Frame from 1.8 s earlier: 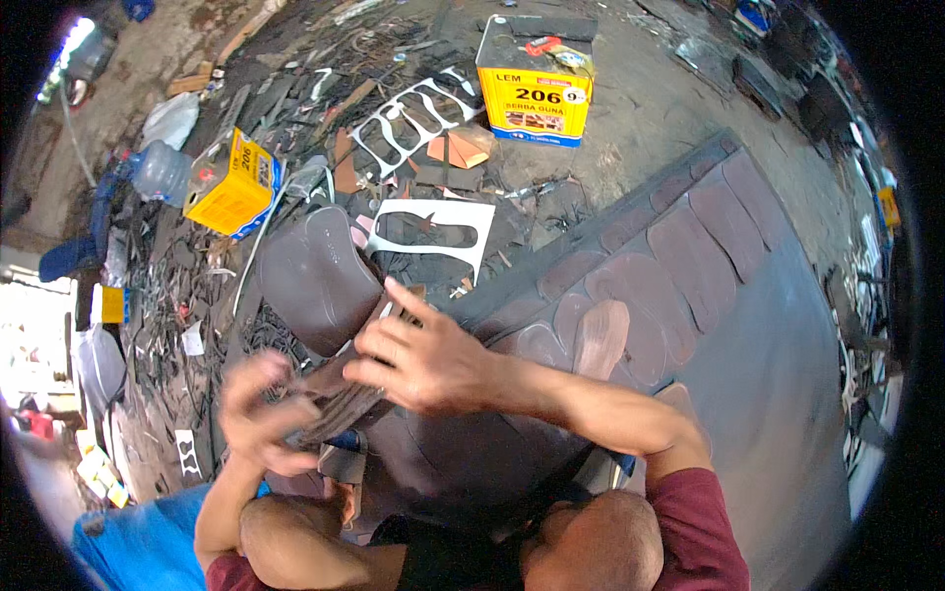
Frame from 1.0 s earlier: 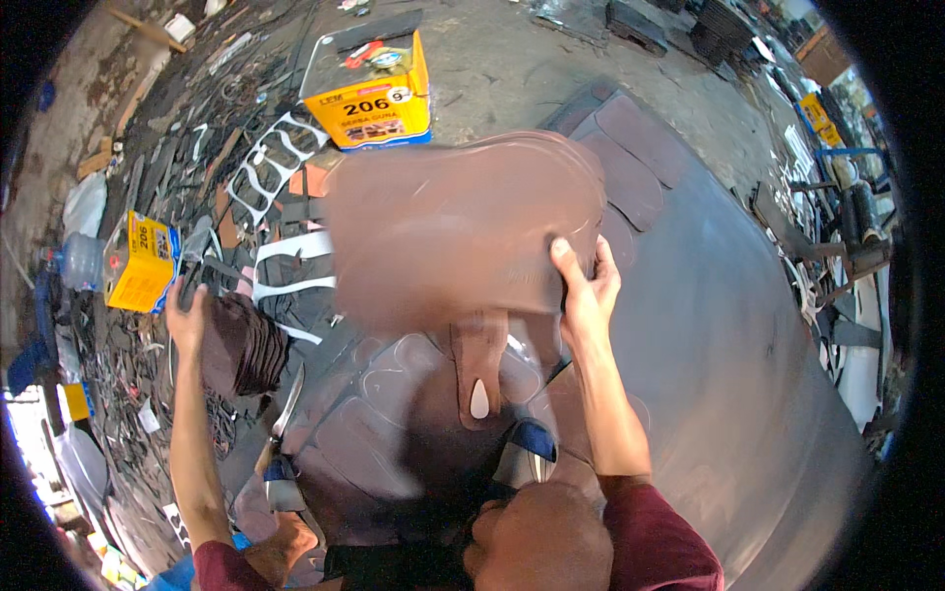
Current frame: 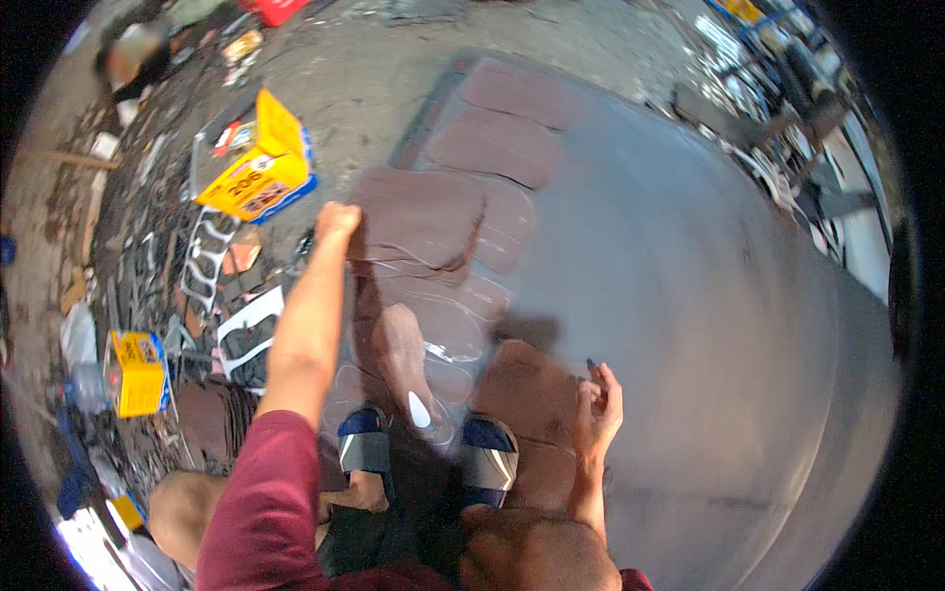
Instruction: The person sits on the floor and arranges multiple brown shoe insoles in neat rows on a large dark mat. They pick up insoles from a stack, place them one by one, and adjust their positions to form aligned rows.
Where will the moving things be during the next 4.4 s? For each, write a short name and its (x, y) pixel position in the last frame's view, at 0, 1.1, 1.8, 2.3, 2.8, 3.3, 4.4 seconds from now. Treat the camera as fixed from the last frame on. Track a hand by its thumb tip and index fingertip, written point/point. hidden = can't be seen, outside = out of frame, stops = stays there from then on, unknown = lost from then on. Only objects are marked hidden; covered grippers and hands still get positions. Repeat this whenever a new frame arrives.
brown double-insole sheet: hidden (620, 307) (587, 314) stops
left hand: (348, 214)/(336, 210) (532, 304)/(527, 285) (521, 298)/(522, 285) (533, 339)/(538, 305) (373, 216)/(349, 210) (364, 209)/(355, 201) (184, 168)/(195, 123)
right hand: (585, 387)/(604, 366) (676, 340)/(683, 330) (626, 353)/(642, 347) (625, 351)/(645, 344) (534, 291)/(537, 261) (617, 370)/(640, 352) (517, 390)/(552, 357)

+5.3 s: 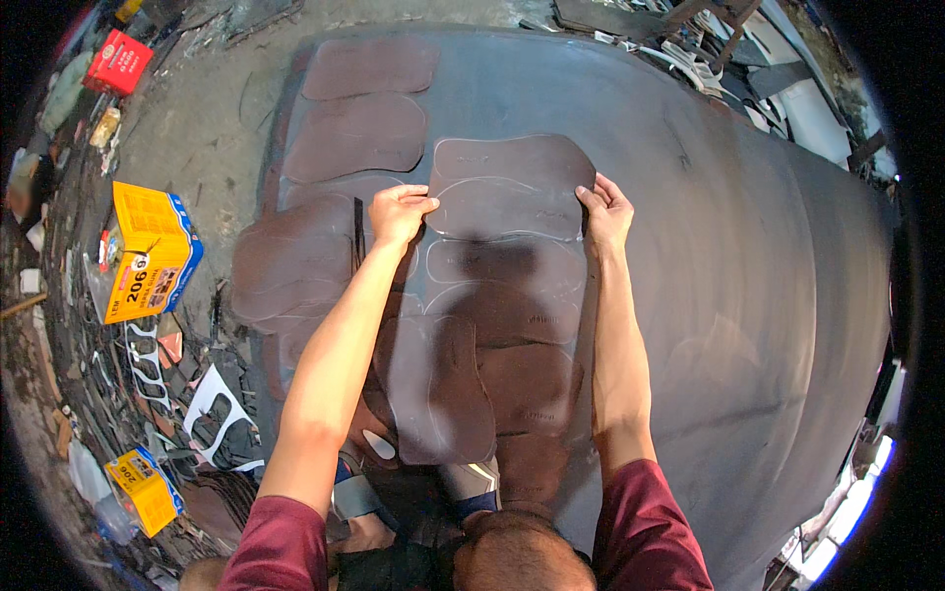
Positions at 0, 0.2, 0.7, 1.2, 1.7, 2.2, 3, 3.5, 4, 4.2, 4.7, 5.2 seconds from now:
brown double-insole sheet: (436, 389) (436, 389) (436, 389) (423, 324) (560, 56) (507, 116) (486, 138) stops
single brown insole: (371, 421) (371, 421) (371, 421) (371, 421) (371, 421) (371, 421) (371, 421) (336, 387) (387, 135) (482, 75) (503, 28) (501, 70)
left hand: (435, 200)/(425, 189) (430, 201)/(419, 188) (422, 251)/(426, 224) (304, 215)/(379, 234) (419, 88)/(412, 70) (433, 138)/(421, 129) (436, 112)/(446, 90) (356, 395)/(319, 422) (304, 178)/(360, 135) (435, 47)/(402, 31) (454, 25)/(439, 24) (446, 63)/(433, 56)
right hand: (577, 188)/(586, 172) (571, 187)/(580, 172) (566, 186)/(598, 160) (527, 321)/(536, 293) (655, 114)/(668, 82) (565, 124)/(572, 104) (505, 116)/(506, 88) (493, 157)/(490, 129) (502, 240)/(462, 166) (567, 66)/(527, 55) (563, 44)/(572, 37) (551, 79)/(558, 71)

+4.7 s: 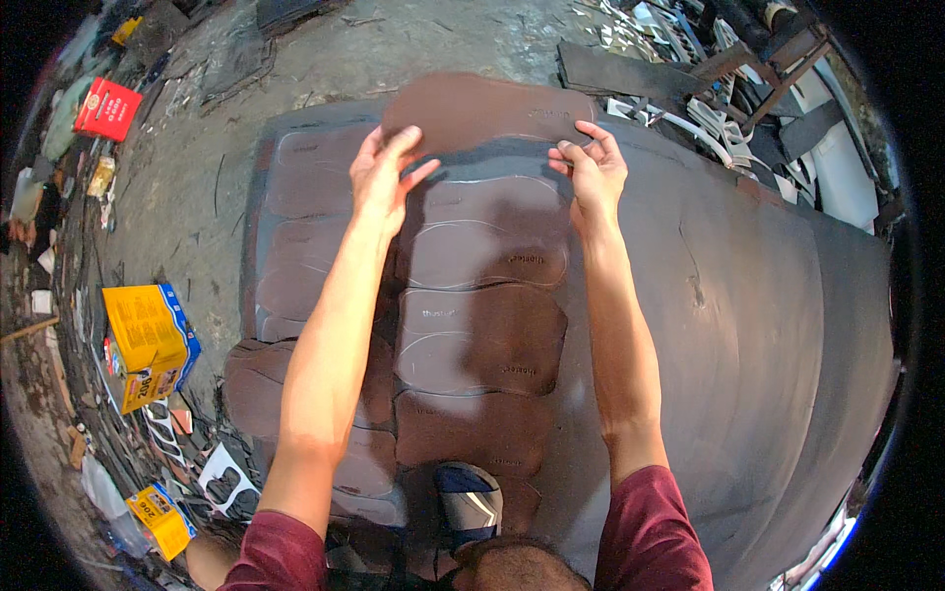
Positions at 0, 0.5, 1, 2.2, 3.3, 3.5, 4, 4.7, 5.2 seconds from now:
stack of brown insole sheets: (273, 387) (273, 387) (273, 387) (274, 408) outside outside (478, 584) outside outside
single brown insole: (487, 114) (492, 149) (468, 163) (468, 163) (468, 163) (468, 163) (468, 163) hidden hidden
left hand: (417, 131)/(403, 120) (424, 152)/(410, 141) (447, 180)/(417, 155) (226, 449)/(201, 409) outside outside (478, 562)/(492, 551) outside outside
right hand: (560, 141)/(574, 126) (548, 174)/(557, 161) (464, 168)/(472, 134) (275, 440)/(297, 390) outside outside outside outside outside

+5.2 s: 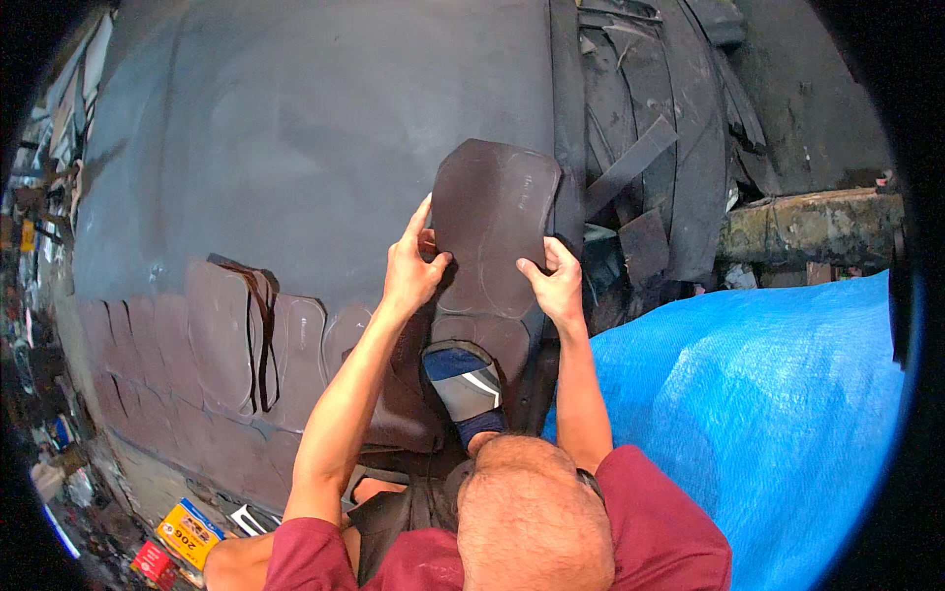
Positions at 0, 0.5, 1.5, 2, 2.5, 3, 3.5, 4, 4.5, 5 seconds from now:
stack of brown insole sheets: (232, 334) (232, 334) (219, 316) (229, 315) (224, 307) (230, 332) stops
brown double-insole sheet: (492, 226) (481, 233) (481, 233) (481, 233) (481, 233) (481, 233) (510, 228) (471, 232) stops
brown double-insole sheet: hidden hidden hidden (209, 362) (187, 310) (317, 235) (303, 222) (353, 215) (372, 224) (349, 241)
left hand: (445, 258)/(427, 195) (439, 252)/(407, 197) (211, 333)/(202, 328) (190, 368)/(181, 363) (218, 374)/(199, 370) (303, 350)/(283, 235) (350, 300)/(297, 216) (364, 295)/(349, 297) (387, 299)/(372, 304) (376, 295)/(355, 300)
right hand: (518, 262)/(525, 242) (472, 276)/(486, 241) (269, 316)/(216, 312) (207, 369)/(193, 362) (247, 323)/(237, 325) (481, 137)/(492, 113) (564, 185)/(572, 175) (406, 142)/(398, 120) (428, 160)/(424, 140) (377, 231)/(349, 203)

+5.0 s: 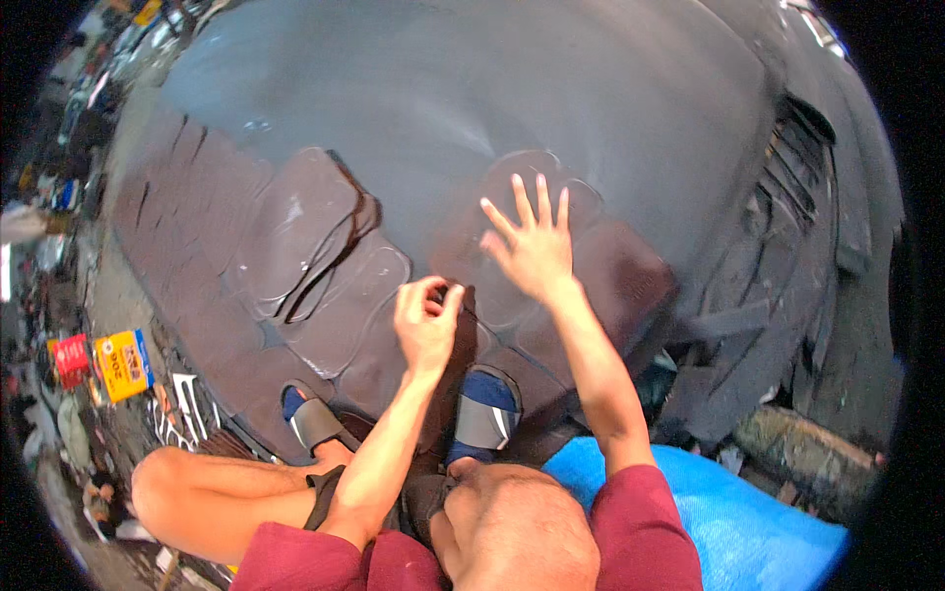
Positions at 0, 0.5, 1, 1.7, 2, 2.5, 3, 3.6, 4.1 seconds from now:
stack of brown insole sheets: (304, 233) (282, 232) (255, 269) (278, 240) (262, 282) stops
brown double-insole sheet: hidden hidden hidden (321, 224) (410, 162) (410, 164) (424, 172) (433, 159) (433, 159)
left hand: (455, 290)/(433, 282) (240, 274)/(224, 277) (232, 317)/(210, 323) (252, 266)/(243, 252) (242, 308)/(204, 309) (382, 237)/(385, 238) (402, 242)/(388, 243) (409, 243)/(360, 212) (268, 251)/(281, 217)
right hand: (493, 236)/(487, 195) (449, 249)/(453, 208) (488, 288)/(487, 258) (363, 238)/(342, 240) (498, 152)/(503, 136) (464, 113)/(451, 77) (476, 122)/(466, 91) (463, 131)/(450, 94) (432, 361)/(420, 327)

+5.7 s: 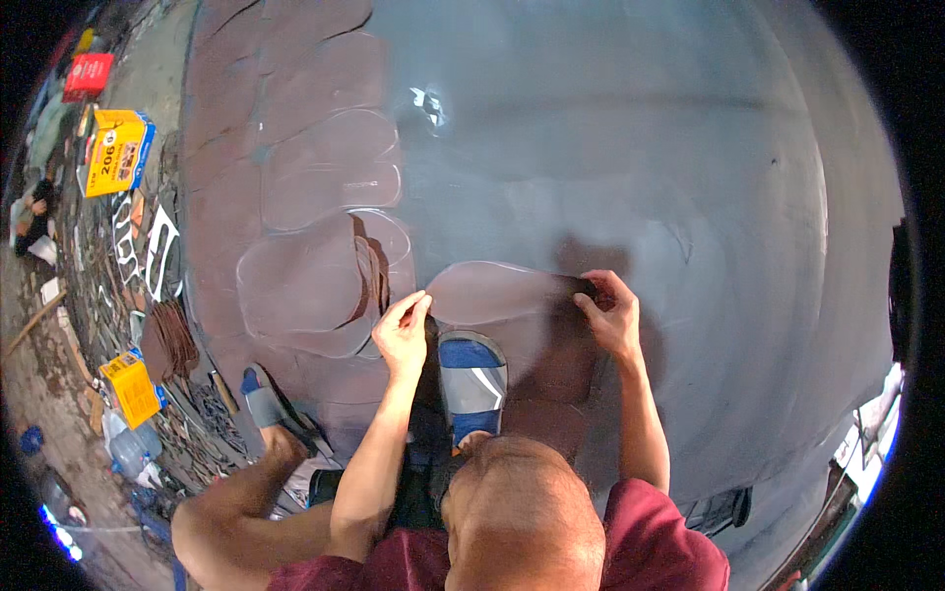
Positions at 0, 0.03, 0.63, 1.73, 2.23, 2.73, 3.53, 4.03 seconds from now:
brown double-insole sheet: hidden hidden hidden (484, 185) (489, 200) (494, 200) (475, 205) (475, 205)
left hand: (428, 297)/(422, 289) (426, 298)/(420, 292) (431, 288)/(421, 282) (420, 217)/(412, 200) (436, 227)/(429, 219) (429, 215)/(417, 202) (327, 257)/(299, 236) (429, 343)/(438, 328)
right hand: (580, 292)/(586, 274) (580, 293)/(586, 276) (575, 281)/(588, 257) (575, 185)/(587, 158) (558, 196)/(564, 163) (557, 200)/(567, 171) (533, 197)/(542, 158) (453, 313)/(405, 288)

